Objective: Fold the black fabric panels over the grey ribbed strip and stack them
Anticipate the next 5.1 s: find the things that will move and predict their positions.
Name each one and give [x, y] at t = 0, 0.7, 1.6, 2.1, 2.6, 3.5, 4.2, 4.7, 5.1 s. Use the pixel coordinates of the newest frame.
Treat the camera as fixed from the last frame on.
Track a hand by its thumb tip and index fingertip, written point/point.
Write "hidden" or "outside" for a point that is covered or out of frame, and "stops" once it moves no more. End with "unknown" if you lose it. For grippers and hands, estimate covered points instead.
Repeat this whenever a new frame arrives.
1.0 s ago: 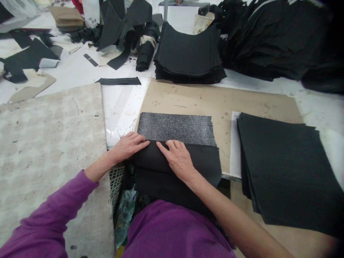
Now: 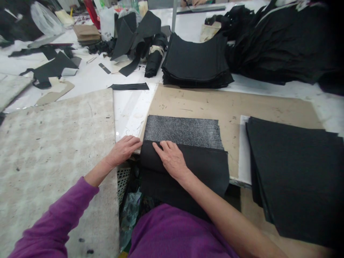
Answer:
black fabric panel: [182, 177] [184, 178] [217, 187] [305, 181] [308, 182] stops
left hand: [137, 147]/[144, 144] [158, 150]/[157, 143] [155, 158]/[156, 149] [161, 157]/[162, 149] [207, 156]/[208, 151] [192, 154]/[195, 141] [188, 147]/[191, 136] [208, 155]/[210, 149] [210, 153]/[212, 146]
right hand: [161, 152]/[154, 143] [231, 164]/[220, 153] [287, 150]/[270, 153] outside [329, 172]/[325, 159] [213, 157]/[215, 154] [213, 160]/[219, 155] [220, 160]/[232, 156] [226, 153]/[220, 148]

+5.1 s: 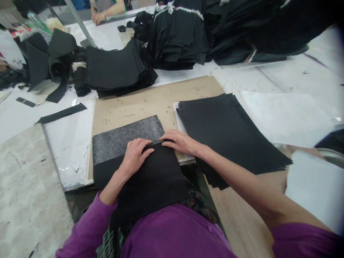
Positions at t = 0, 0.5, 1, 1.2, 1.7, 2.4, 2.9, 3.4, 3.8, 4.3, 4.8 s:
left hand: [152, 150]/[152, 143] [149, 149]/[155, 145] [148, 151]/[155, 147] [149, 151]/[156, 146] [126, 157]/[133, 153] [116, 161]/[124, 155] [107, 166]/[115, 160] [93, 170]/[101, 163] [94, 172]/[102, 163] [93, 170]/[101, 164] [82, 178]/[92, 170]
right hand: [163, 144]/[159, 141] [168, 142]/[162, 144] [174, 144]/[168, 143] [168, 145]/[162, 142] [156, 155]/[145, 148] [139, 161]/[131, 153] [128, 162]/[122, 156] [118, 167]/[108, 160] [116, 167]/[106, 161] stops

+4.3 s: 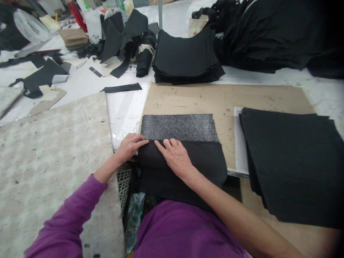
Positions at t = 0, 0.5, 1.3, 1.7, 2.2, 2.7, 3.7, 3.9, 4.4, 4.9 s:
black fabric panel: [181, 172] [182, 174] [181, 176] [185, 180] [314, 171] [303, 167] stops
left hand: [142, 144]/[149, 141] [135, 147]/[142, 143] [159, 150]/[156, 148] [146, 144]/[154, 142] [170, 149]/[171, 142] [204, 146]/[205, 142] [173, 148]/[176, 139] [153, 144]/[153, 136] [206, 147]/[209, 140] [202, 143]/[206, 141]
right hand: [165, 150]/[156, 142] [164, 150]/[156, 142] [205, 150]/[204, 140] [209, 151]/[206, 150] outside [278, 153]/[273, 139] [209, 151]/[211, 147] [209, 150]/[207, 141] [218, 146]/[212, 144] [224, 143]/[217, 141]

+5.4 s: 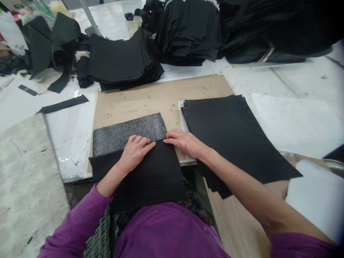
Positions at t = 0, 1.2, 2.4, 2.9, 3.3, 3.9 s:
black fabric panel: [140, 175] [139, 176] [138, 177] [139, 178] [139, 176] [140, 182]
left hand: [149, 147]/[156, 143] [124, 155]/[132, 148] [96, 161]/[103, 155] [90, 165]/[99, 158] [88, 167]/[99, 158] [93, 164]/[94, 161]
right hand: [172, 142]/[163, 143] [147, 154]/[139, 147] [118, 161]/[111, 153] [115, 161]/[106, 155] [151, 153]/[141, 145] [127, 158]/[123, 152]

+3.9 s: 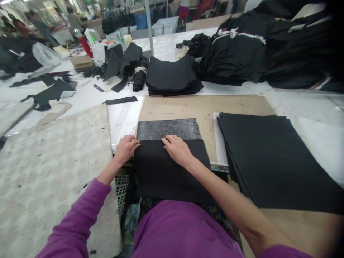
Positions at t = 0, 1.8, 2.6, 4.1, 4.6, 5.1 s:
black fabric panel: [172, 170] [210, 156] [268, 162] hidden hidden [288, 154]
left hand: [139, 144]/[139, 142] [152, 150]/[154, 146] [151, 150]/[154, 147] [149, 152]/[150, 147] [148, 152]/[150, 147] [174, 145]/[175, 144]
right hand: [166, 146]/[164, 141] [244, 128]/[241, 135] [296, 150]/[301, 155] unknown

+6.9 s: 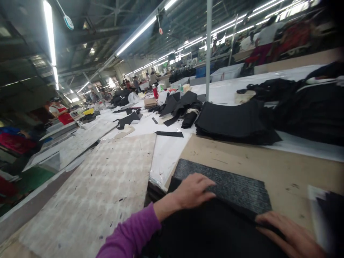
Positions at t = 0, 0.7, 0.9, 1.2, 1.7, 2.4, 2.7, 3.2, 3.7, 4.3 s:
black fabric panel: [215, 231] [223, 241] [219, 238] [219, 236] [219, 236] [218, 239] [216, 239] [212, 235] [209, 233] [207, 231]
left hand: [214, 196]/[214, 184] [257, 222]/[254, 212] [252, 214]/[255, 212] [251, 215]/[257, 216] [250, 217]/[260, 221] [241, 214]/[249, 213] [213, 199]/[221, 200] [210, 199]/[218, 199] [188, 188]/[196, 189] [179, 184]/[186, 183]

